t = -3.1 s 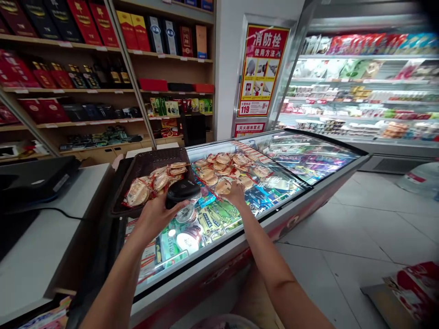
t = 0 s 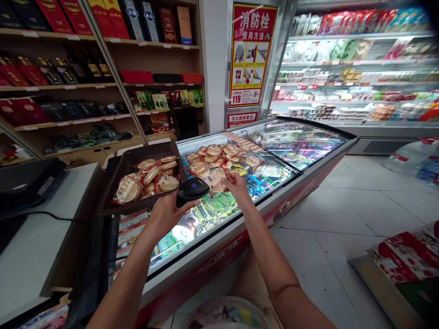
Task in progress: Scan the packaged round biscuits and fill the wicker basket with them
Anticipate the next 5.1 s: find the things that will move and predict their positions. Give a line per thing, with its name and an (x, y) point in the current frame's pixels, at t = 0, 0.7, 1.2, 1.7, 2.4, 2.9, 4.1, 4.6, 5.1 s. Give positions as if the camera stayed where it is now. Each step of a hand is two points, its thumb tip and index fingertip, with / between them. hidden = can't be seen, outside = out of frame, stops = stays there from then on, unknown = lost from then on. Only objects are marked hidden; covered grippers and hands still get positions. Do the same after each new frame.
black barcode scanner: (192, 190) (96, 233) (146, 206) (200, 187) (188, 192) (147, 207) (201, 181) (195, 184) (149, 204)
packaged round biscuit: (217, 179) (161, 162) (154, 161) (154, 161) (154, 161) (154, 161) hidden hidden hidden
packaged round biscuit: (251, 161) (251, 161) (251, 161) (253, 161) (220, 179) (182, 184) hidden hidden hidden
packaged round biscuit: hidden hidden hidden hidden hidden hidden (241, 147) (232, 157) (164, 188)
left hand: (197, 200)/(185, 205) (101, 242)/(99, 248) (150, 217)/(144, 221) (206, 195)/(193, 199) (194, 202)/(181, 206) (152, 217)/(144, 221) (206, 190)/(194, 197) (201, 192)/(189, 198) (155, 214)/(141, 223)
right hand: (221, 178)/(225, 178) (160, 161)/(162, 159) (217, 161)/(221, 157) (249, 162)/(257, 160) (225, 182)/(225, 170) (182, 185)/(186, 176) unknown

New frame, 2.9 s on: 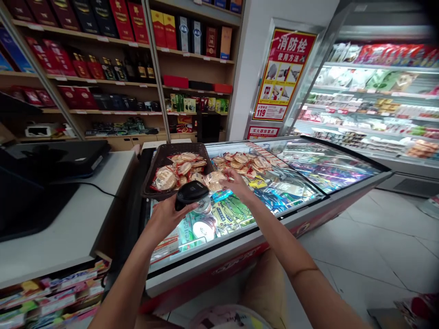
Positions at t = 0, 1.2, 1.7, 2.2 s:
black barcode scanner: (191, 194) (238, 181) (233, 182) (195, 191)
packaged round biscuit: hidden (280, 156) (269, 164) (221, 179)
left hand: (197, 204)/(185, 206) (243, 190)/(228, 194) (240, 191)/(224, 195) (200, 201)/(185, 207)

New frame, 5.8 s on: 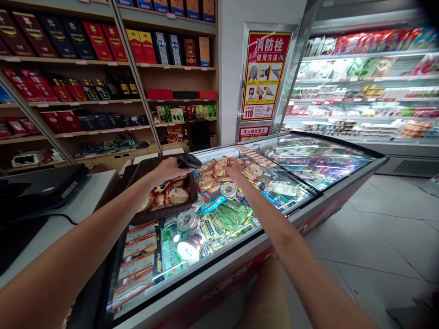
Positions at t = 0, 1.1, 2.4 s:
black barcode scanner: hidden (114, 175) (198, 167)

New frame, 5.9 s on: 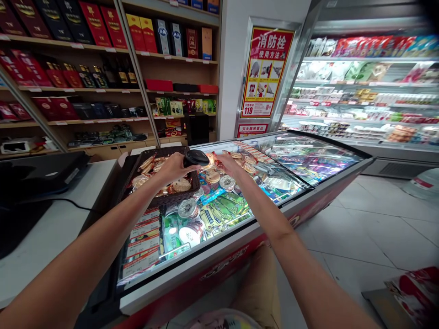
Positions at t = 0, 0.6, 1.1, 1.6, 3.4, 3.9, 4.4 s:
black barcode scanner: (195, 159) (144, 156) (160, 158) (201, 161) (183, 161) (203, 160) (202, 161)
left hand: (202, 168)/(188, 172) (156, 161)/(147, 165) (174, 160)/(165, 167) (207, 167)/(198, 172) (193, 167)/(180, 177) (208, 166)/(196, 174) (210, 165)/(198, 173)

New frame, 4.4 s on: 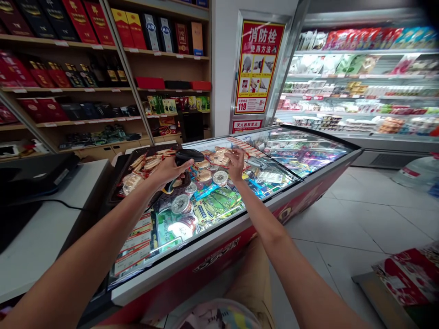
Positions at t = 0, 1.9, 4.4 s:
black barcode scanner: (188, 157) (153, 158) (151, 163)
left hand: (195, 161)/(186, 169) (168, 163)/(160, 170) (160, 168)/(152, 172)
right hand: (230, 157)/(223, 156) (225, 157)/(231, 149) (201, 168)/(205, 164)

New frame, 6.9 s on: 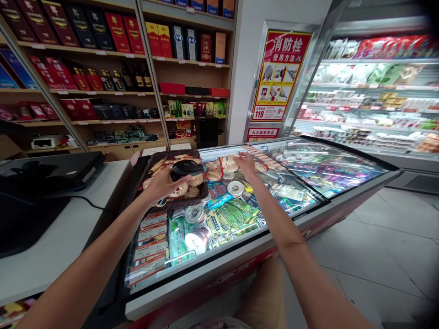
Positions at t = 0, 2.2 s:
black barcode scanner: (186, 170) (176, 172)
left hand: (193, 177)/(184, 180) (183, 178)/(174, 182)

